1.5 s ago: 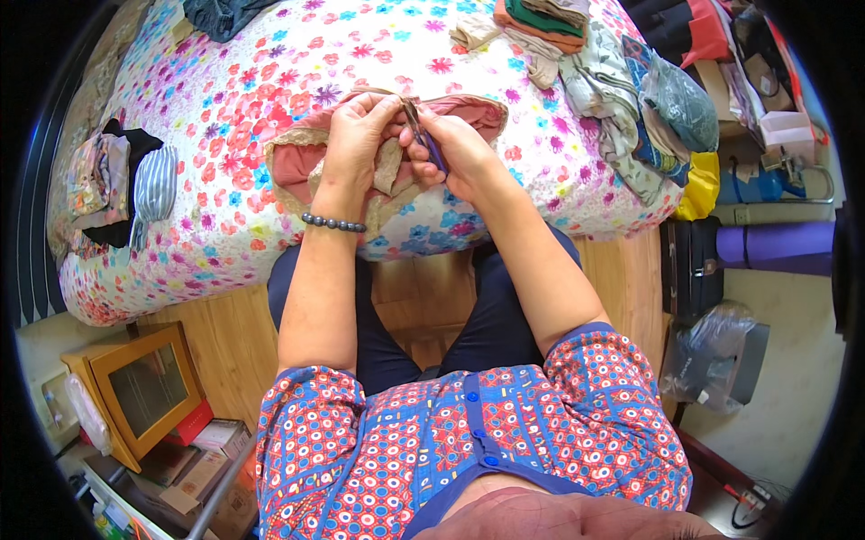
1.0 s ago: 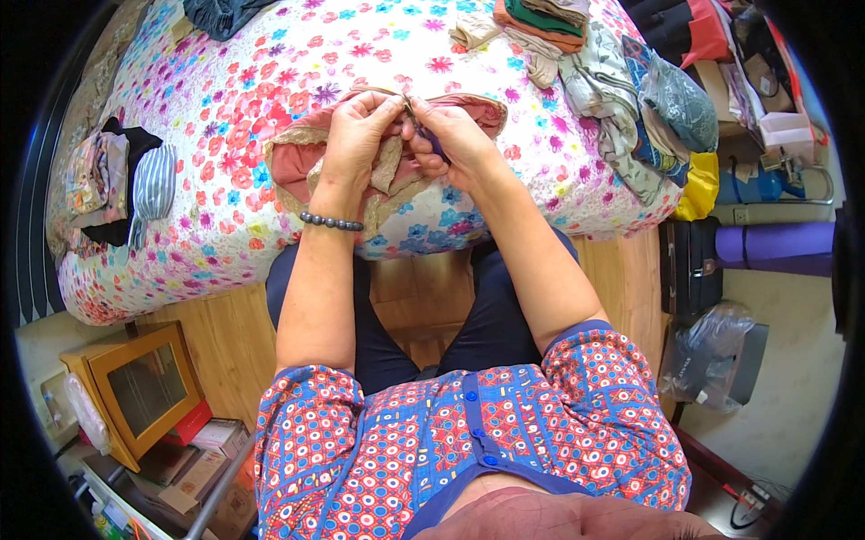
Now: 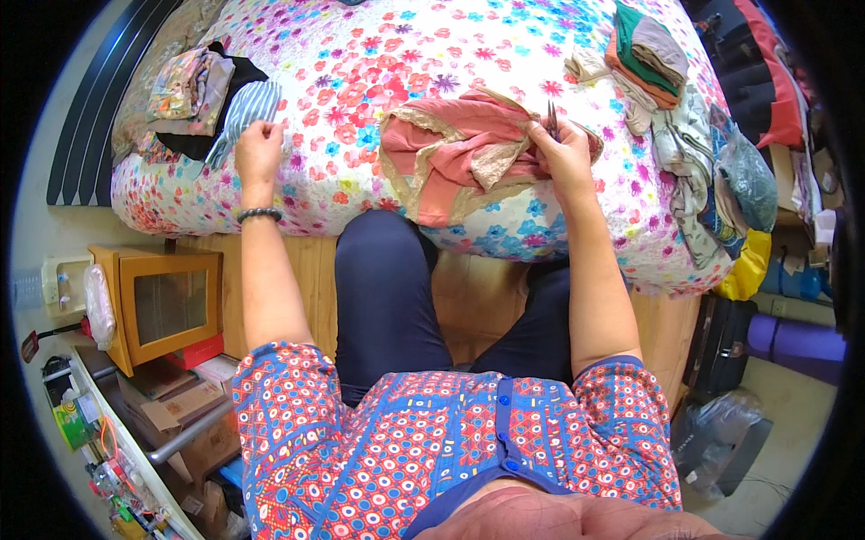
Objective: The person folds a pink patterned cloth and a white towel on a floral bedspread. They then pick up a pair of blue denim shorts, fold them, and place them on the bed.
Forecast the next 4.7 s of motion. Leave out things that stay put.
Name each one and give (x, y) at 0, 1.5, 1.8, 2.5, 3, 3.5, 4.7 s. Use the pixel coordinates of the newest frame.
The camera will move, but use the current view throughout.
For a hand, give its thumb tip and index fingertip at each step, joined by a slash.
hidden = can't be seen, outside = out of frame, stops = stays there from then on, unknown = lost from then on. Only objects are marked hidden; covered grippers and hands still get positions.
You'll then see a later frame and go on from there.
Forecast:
pink underwear with beige lace trim: (462, 148) (504, 149) (498, 135) (519, 203) (497, 158) (505, 158) (501, 145)
small purple-handled thread snips: (551, 120) (592, 123) (637, 121) hidden hidden hidden hidden
left hand: (281, 124)/(274, 131) (530, 109)/(507, 91) (398, 55)/(401, 47) (333, 84)/(334, 106) (409, 80)/(403, 74) (443, 89)/(437, 83) (506, 241)/(530, 216)
right hand: (530, 123)/(531, 127) (576, 130)/(584, 127) (625, 122)/(628, 117) (689, 127)/(691, 114) (592, 97)/(598, 92) (591, 94)/(597, 93) (604, 163)/(612, 146)

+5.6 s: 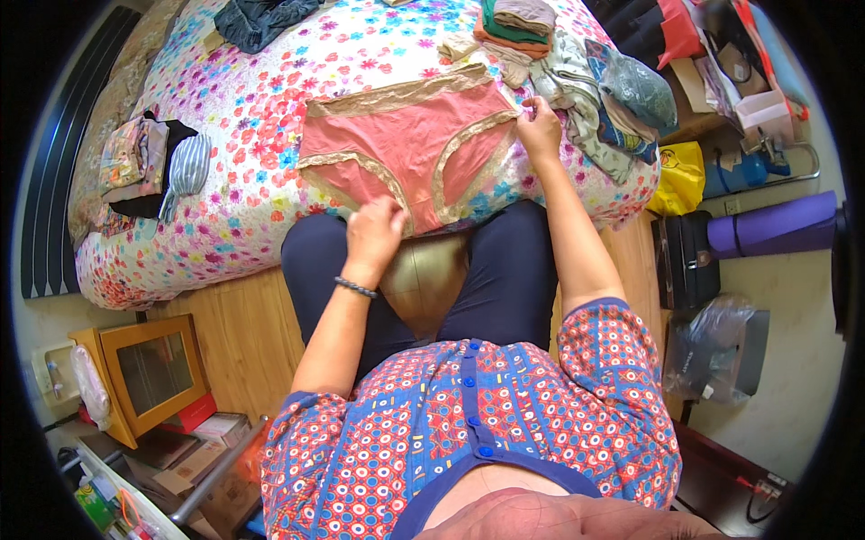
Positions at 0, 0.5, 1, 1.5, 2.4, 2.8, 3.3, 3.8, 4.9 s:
pink underwear with beige lace trim: (409, 142) (407, 148) (410, 144) (410, 146) (404, 142) (403, 142) (405, 142) (390, 141) (400, 133)
left hand: (405, 212)/(394, 211) (325, 137)/(309, 117) (313, 106)/(309, 98) (310, 103)/(313, 99) (299, 90)/(307, 99) (308, 104)/(300, 121) (307, 104)/(304, 121) (296, 106)/(298, 97) (289, 79)/(277, 95)
right hand: (525, 110)/(524, 103) (471, 87)/(470, 71) (539, 122)/(547, 112) (455, 106)/(464, 78) (455, 110)/(464, 81) unknown

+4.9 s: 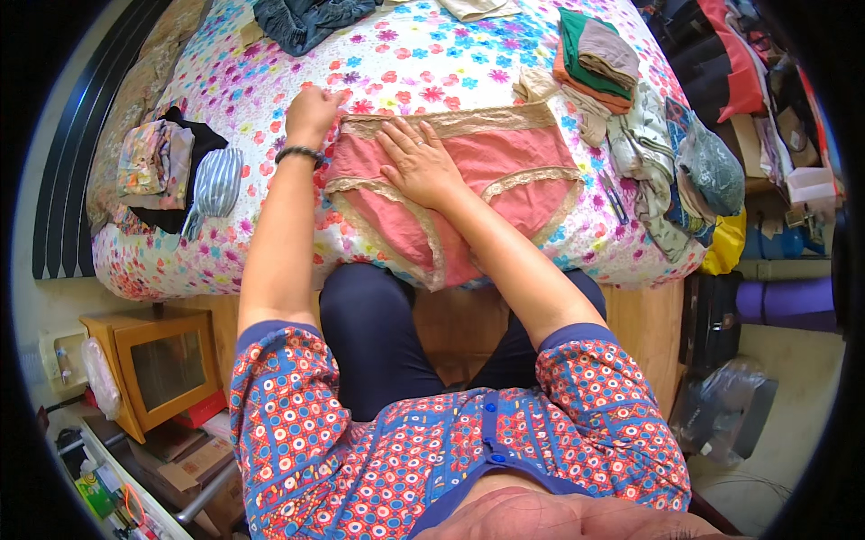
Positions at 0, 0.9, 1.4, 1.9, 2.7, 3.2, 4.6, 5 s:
pink underwear with beige lace trim: (459, 175) (428, 184) (426, 186) (444, 176) (443, 159) (446, 154) (436, 158) (436, 159)
left hand: (338, 93)/(323, 109) (355, 153)/(350, 154) (351, 158)/(338, 157) (343, 171)/(332, 167) (366, 175)/(359, 175) (448, 154)/(443, 123) (329, 117)/(338, 118) (345, 149)/(333, 152)
right hand: (384, 167)/(383, 131) (370, 101)/(371, 107) (368, 106)/(370, 102) (472, 295)/(442, 250) (446, 117)/(450, 109) (444, 160)/(449, 121) unknown

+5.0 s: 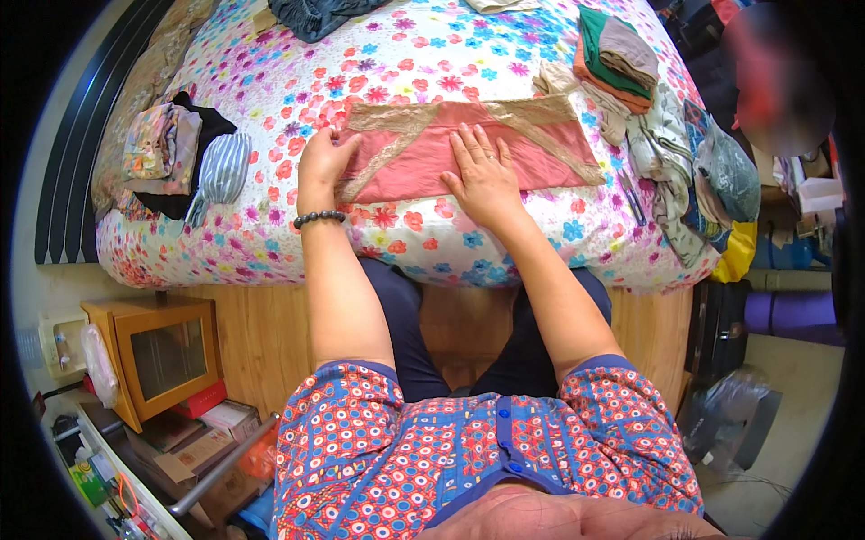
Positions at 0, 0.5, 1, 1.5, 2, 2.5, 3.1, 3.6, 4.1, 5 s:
pink underwear with beige lace trim: (449, 151) (495, 146) (501, 144) (505, 142) (512, 140) (520, 143) (481, 135) (468, 134) (462, 141) (464, 140)
left hand: (355, 138)/(341, 141) (483, 139)/(480, 121) (474, 140)/(475, 117) (482, 193)/(464, 115) (492, 172)/(484, 131) (505, 162)/(490, 118) (442, 115)/(441, 113) (442, 111)/(439, 105) (422, 116)/(424, 94) (443, 133)/(429, 136)
right hand: (445, 174)/(457, 135) (490, 129)/(486, 125) (496, 145)/(506, 126) (500, 148)/(506, 149) (509, 153)/(522, 150) (572, 146)/(591, 140) (450, 165)/(452, 156) (460, 176)/(457, 158) (469, 179)/(469, 172) (457, 170)/(483, 126)

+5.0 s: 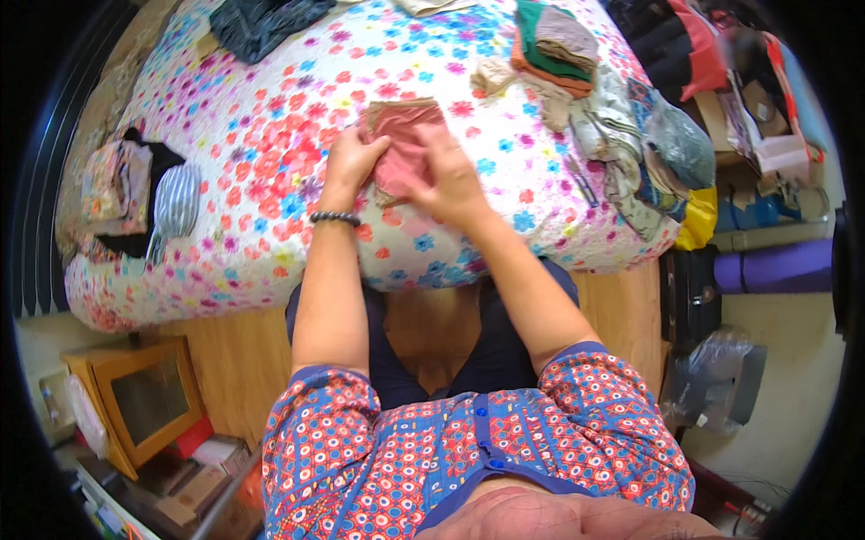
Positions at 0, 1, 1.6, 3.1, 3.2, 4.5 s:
pink underwear with beige lace trim: (403, 146) (558, 28) (571, 32) stops
white towel with checkered border: (432, 5) (432, 5) (432, 5) (433, 225) (407, 240) (530, 361)
left hand: (385, 140)/(372, 146) (377, 115)/(382, 108) (386, 114)/(385, 109) (350, 227)/(386, 193) (297, 226)/(328, 184) (257, 281)/(294, 259)
right hand: (400, 176)/(422, 129) (582, 37)/(600, 28) (434, 124)/(438, 99) (489, 265)/(472, 251) (505, 305)/(490, 297) (750, 359)/(767, 196)

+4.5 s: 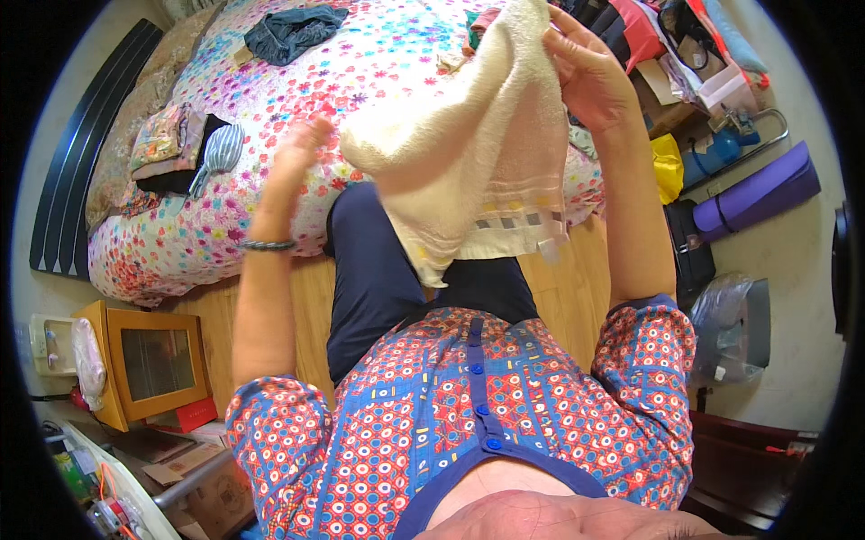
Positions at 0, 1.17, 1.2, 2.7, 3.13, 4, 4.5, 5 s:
white towel with checkered border: (473, 148) (429, 52) (419, 81) (428, 248) (439, 251) (429, 237) (439, 248) (448, 248)
left hand: (311, 119)/(330, 126) (303, 48)/(310, 41) (308, 84)/(313, 72) (363, 236)/(366, 204) (371, 239)/(381, 233) (363, 262)/(369, 247) (367, 199)/(367, 188) (379, 168)/(381, 156)
right hand: (545, 38)/outside (595, 67)/(588, 40) (594, 95)/(587, 69) (493, 250)/(485, 252) (480, 209)/(479, 185) (497, 231)/(483, 206) (487, 187)/(505, 165) (528, 132)/(537, 120)

